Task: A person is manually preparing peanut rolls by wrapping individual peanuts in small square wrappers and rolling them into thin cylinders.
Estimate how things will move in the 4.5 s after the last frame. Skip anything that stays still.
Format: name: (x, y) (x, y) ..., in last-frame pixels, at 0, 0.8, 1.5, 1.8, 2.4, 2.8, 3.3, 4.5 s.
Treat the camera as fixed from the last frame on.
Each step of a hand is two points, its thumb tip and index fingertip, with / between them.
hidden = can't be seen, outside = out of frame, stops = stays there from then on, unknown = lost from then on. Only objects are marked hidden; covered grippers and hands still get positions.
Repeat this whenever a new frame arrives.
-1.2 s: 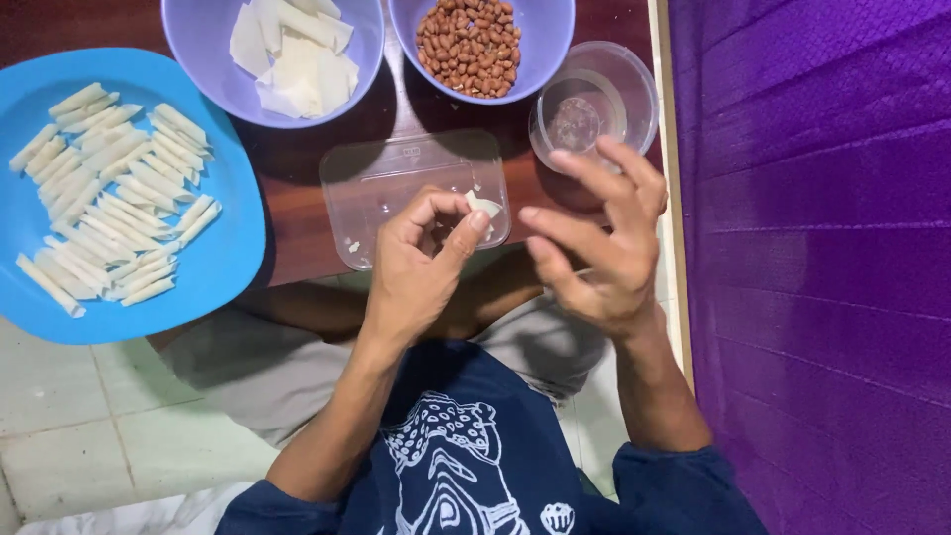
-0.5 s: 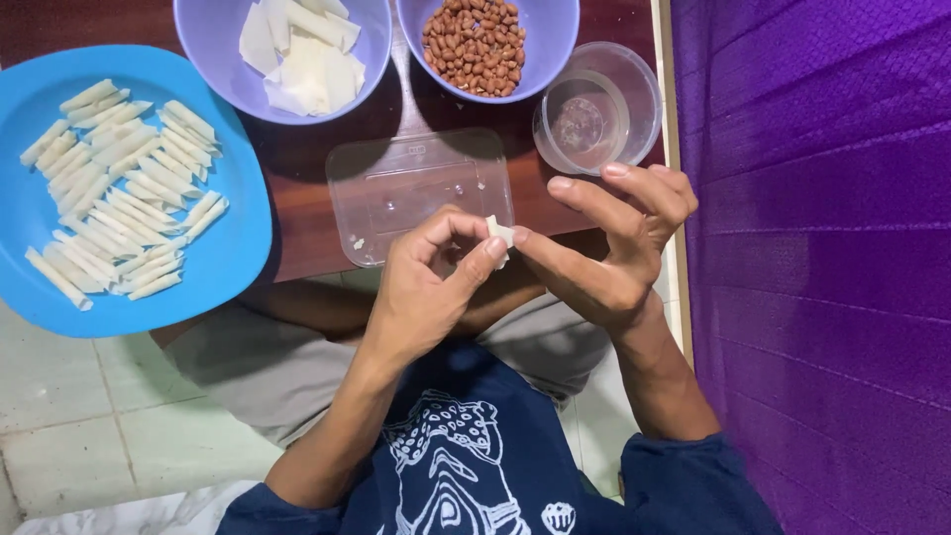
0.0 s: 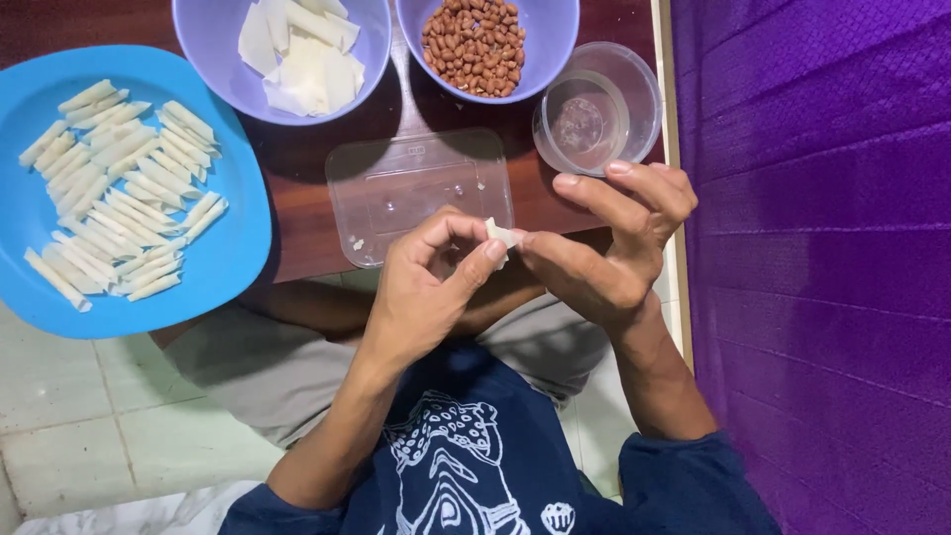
small white rolled peanut wrapper: (501, 236) (491, 238) (474, 253) (467, 256) (471, 265) (462, 272) (418, 296) hidden
left hand: (497, 256)/(495, 251) (508, 252)/(493, 240) (504, 264)/(475, 244) (494, 262)/(470, 247) (498, 273)/(474, 258) (495, 280)/(469, 264) (430, 327)/(412, 296) (49, 271)/(36, 275)
right hand: (505, 234)/(526, 238) (501, 241)/(500, 234) (492, 266)/(476, 243) (484, 270)/(469, 248) (481, 274)/(488, 260) (481, 281)/(469, 259) (433, 311)/(429, 296) (158, 231)/(151, 223)

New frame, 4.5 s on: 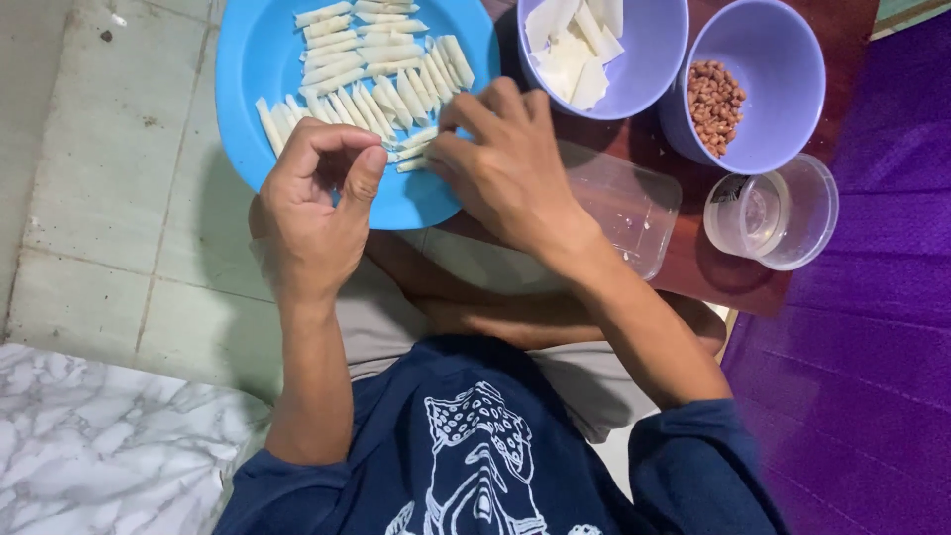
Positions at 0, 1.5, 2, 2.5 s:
flat white square wrapper: hidden (620, 94) (599, 104) (663, 189)
left hand: (387, 154)/(373, 151) (609, 92)/(636, 71) (598, 100)/(603, 80) (668, 181)/(694, 174)
right hand: (437, 158)/(444, 150) (638, 178)/(665, 136) (627, 190)/(664, 145) (683, 202)/(725, 141)

